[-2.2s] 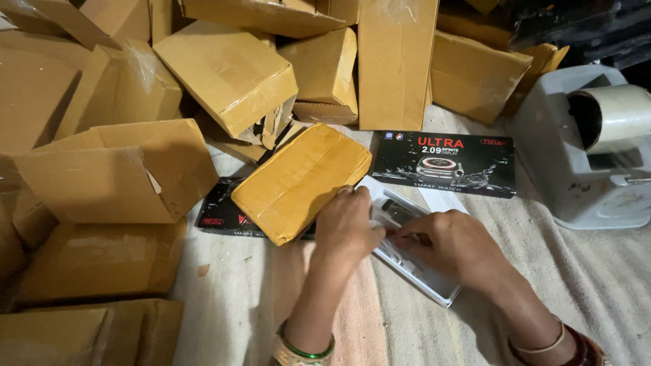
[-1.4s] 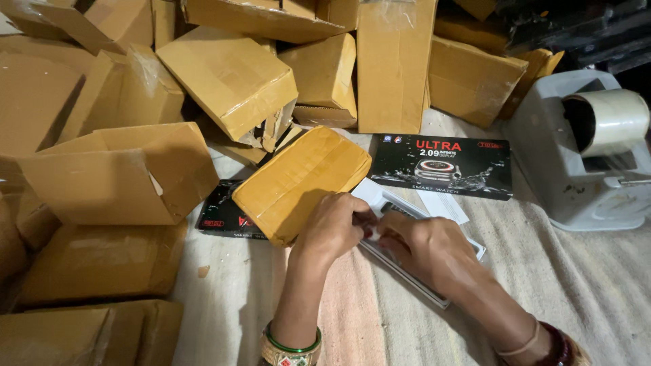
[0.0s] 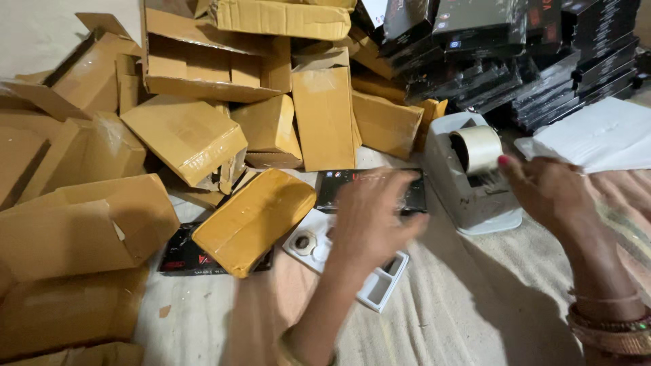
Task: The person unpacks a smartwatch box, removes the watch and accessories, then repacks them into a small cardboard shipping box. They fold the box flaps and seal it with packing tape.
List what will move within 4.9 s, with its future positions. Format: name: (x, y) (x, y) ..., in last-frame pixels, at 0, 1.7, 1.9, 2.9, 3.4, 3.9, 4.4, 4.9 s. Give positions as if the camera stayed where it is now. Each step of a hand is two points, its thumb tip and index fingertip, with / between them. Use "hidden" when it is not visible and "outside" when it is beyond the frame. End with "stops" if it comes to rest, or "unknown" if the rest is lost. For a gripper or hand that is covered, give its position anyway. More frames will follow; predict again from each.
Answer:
strip of clear tape: hidden (532, 230) (391, 257) (349, 259) (349, 258) (349, 267) stops
left hand: (425, 223)/(409, 179) (327, 266)/(321, 255) (336, 267)/(326, 255) (331, 259)/(342, 256) (336, 255)/(344, 252) (328, 262)/(340, 256) (322, 258)/(335, 255) (322, 258)/(336, 257)
right hand: (510, 172)/(514, 193) (519, 250)/(520, 250) (410, 269)/(417, 274) (349, 276)/(365, 270) (347, 275)/(360, 274) (358, 280)/(359, 272) (349, 271)/(344, 261) (383, 281)/(360, 271)

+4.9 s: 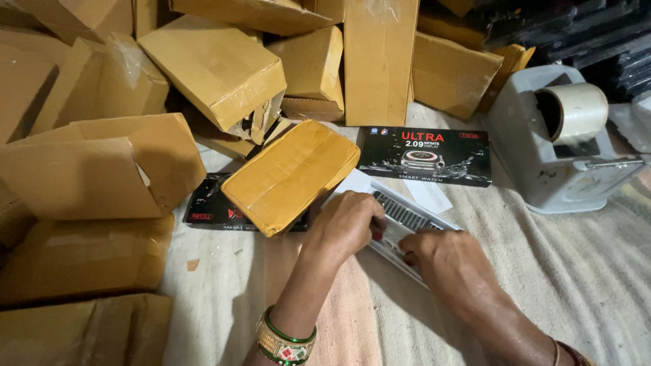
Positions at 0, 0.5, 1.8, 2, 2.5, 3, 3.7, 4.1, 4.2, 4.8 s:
strip of clear tape: hidden hidden hidden hidden (617, 163) (609, 186) (350, 191) (346, 190) (346, 191) (342, 200)
left hand: (364, 226)/(381, 227) (357, 228)/(375, 223) (363, 197)/(364, 188) (360, 202)/(360, 189) (372, 212)/(366, 188) (329, 193)/(343, 164) (329, 186)/(337, 164) (340, 184)/(342, 173) (340, 182)/(339, 175) (333, 206)/(328, 205)
right hand: (434, 258)/(406, 244) (429, 256)/(403, 240) (606, 142)/(619, 154) (595, 145)/(599, 153) outside/(650, 172) (615, 198)/(617, 205) (357, 202)/(363, 199) (352, 202)/(354, 198) stops

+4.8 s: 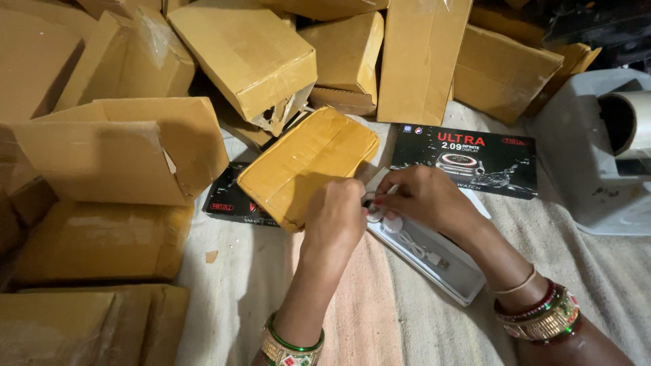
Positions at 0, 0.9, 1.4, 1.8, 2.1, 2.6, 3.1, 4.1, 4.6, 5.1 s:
black ULTRA smartwatch box lid: (464, 160) (464, 160) (464, 160) (464, 160) (462, 158) (486, 158) (499, 141) (464, 203) (522, 140) (537, 133)
white smartwatch box tray: (429, 242) (429, 242) (429, 242) (429, 242) (429, 242) (429, 242) (429, 242) (427, 240) (449, 268) (449, 268)
white folded paper leaflet: (476, 202) (476, 202) (476, 202) (476, 202) (476, 202) (476, 202) (476, 202) (467, 193) (464, 189) (451, 220)
left hand: (362, 206)/(357, 205) (351, 199)/(353, 198) (372, 211)/(369, 199) (376, 215)/(368, 203) (378, 201)/(374, 182) (472, 258)/(427, 192) (475, 257)/(422, 191) (363, 172)/(365, 159) (458, 193)/(431, 162) (413, 187)/(405, 190)
right hand: (380, 202)/(380, 200) (415, 175)/(441, 158) (391, 219)/(384, 187) (441, 183)/(442, 140) (464, 200)/(464, 132) (481, 194)/(519, 136) (495, 180)/(538, 119) (464, 240)/(497, 190) (516, 173)/(561, 130) (544, 164)/(576, 124)

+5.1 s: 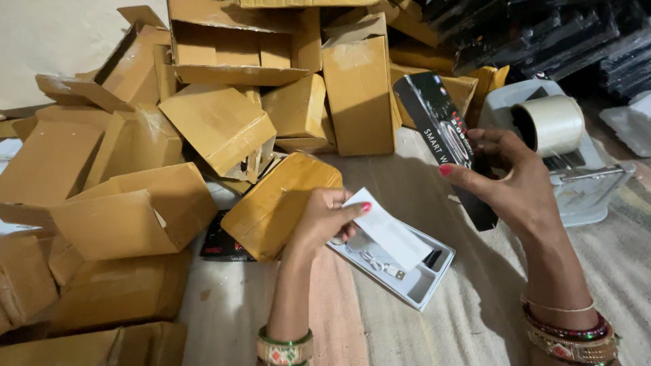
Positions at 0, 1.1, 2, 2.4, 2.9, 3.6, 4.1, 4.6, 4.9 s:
black ULTRA smartwatch box lid: (448, 145) (414, 183) (405, 173) (386, 197) (378, 197) (381, 209) (389, 210) (387, 212) (381, 213)
white folded paper leaflet: (388, 229) (367, 242) (334, 217) (339, 222) (345, 214) (360, 199) (379, 207) (376, 212) (371, 214)
left hand: (365, 206)/(362, 211) (358, 220)/(352, 217) (326, 188)/(328, 187) (342, 188)/(336, 183) (350, 189)/(341, 176) (366, 207)/(365, 174) (390, 230)/(384, 186) (383, 213)/(378, 184) (378, 213)/(371, 183)
right hand: (447, 170)/(472, 134) (418, 222)/(438, 174) (455, 156)/(438, 166) (440, 188)/(428, 204) (433, 180)/(414, 193) (400, 214)/(402, 188) (406, 209)/(419, 181) (400, 209)/(414, 180) (430, 194)/(440, 166)

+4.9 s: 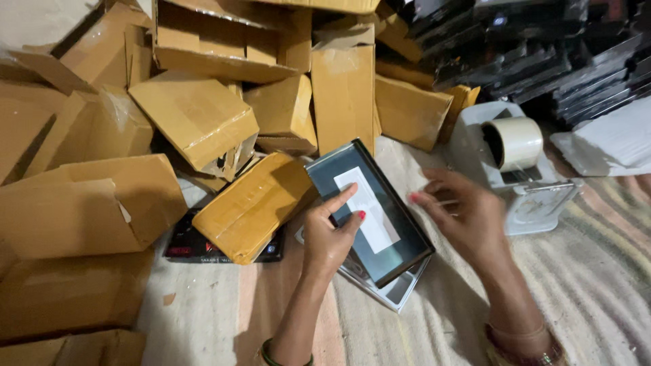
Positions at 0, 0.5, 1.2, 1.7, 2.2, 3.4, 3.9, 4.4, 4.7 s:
black ULTRA smartwatch box lid: (369, 211) (366, 202) (360, 200) (367, 199) (370, 205) (363, 197) (354, 196) (354, 195) (364, 190)
white folded paper leaflet: (367, 209) (364, 201) (358, 198) (364, 197) (366, 203) (355, 194) (342, 188) (345, 189) (355, 189)
strip of clear tape: hidden hidden (540, 195) (456, 204) (370, 213) (364, 205) stops
left hand: (364, 213)/(358, 184) (363, 206)/(358, 177) (355, 203)/(351, 175) (360, 205)/(354, 176) (362, 210)/(360, 181) (355, 208)/(350, 170) (350, 210)/(341, 167) (343, 213)/(336, 167) (355, 215)/(332, 164)
right hand: (415, 195)/(423, 171) (544, 169)/(537, 177) (559, 207)/(555, 211) (561, 223)/(554, 222) (373, 221)/(377, 208) (403, 188)/(426, 155) (342, 252)/(361, 187) (351, 254)/(356, 209) (422, 175)/(409, 195)

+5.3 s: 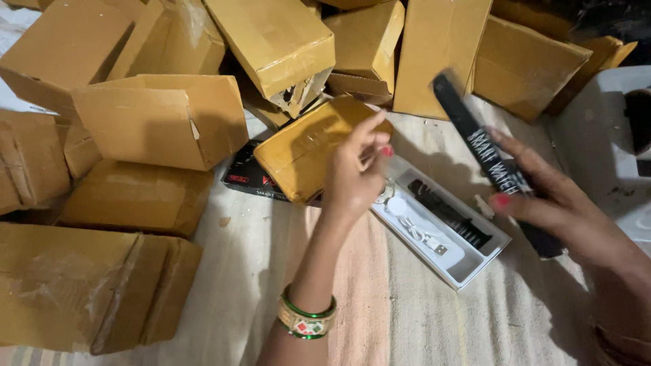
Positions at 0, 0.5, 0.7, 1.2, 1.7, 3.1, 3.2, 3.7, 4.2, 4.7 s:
black ULTRA smartwatch box lid: (493, 163) (432, 206) (429, 206) (434, 230) (453, 232) (618, 89) (617, 94) outside (605, 112) (602, 136)
white smartwatch box tray: (432, 219) (398, 227) (397, 228) hidden hidden hidden hidden hidden hidden hidden
small yellow taped cardboard box: (315, 147) (315, 147) (315, 147) (315, 147) (315, 147) (436, 168) (436, 154) (451, 152) (440, 198) (423, 207)
left hand: (388, 152)/(383, 117) (382, 161)/(376, 157) (385, 164)/(378, 158) (403, 198)/(390, 190) (415, 165)/(405, 151) (381, 168)/(380, 146) (382, 151)/(370, 121) (454, 196)/(433, 167) (360, 169)/(376, 150) (334, 154)/(348, 134)
right hand: (492, 200)/(500, 146) (416, 253)/(440, 183) (411, 255)/(437, 183) (402, 269)/(415, 189) (480, 222)/(475, 208) (641, 134)/(638, 100) (634, 137)/(645, 100) (643, 135)/outside (641, 127)/(646, 96) (628, 140)/outside

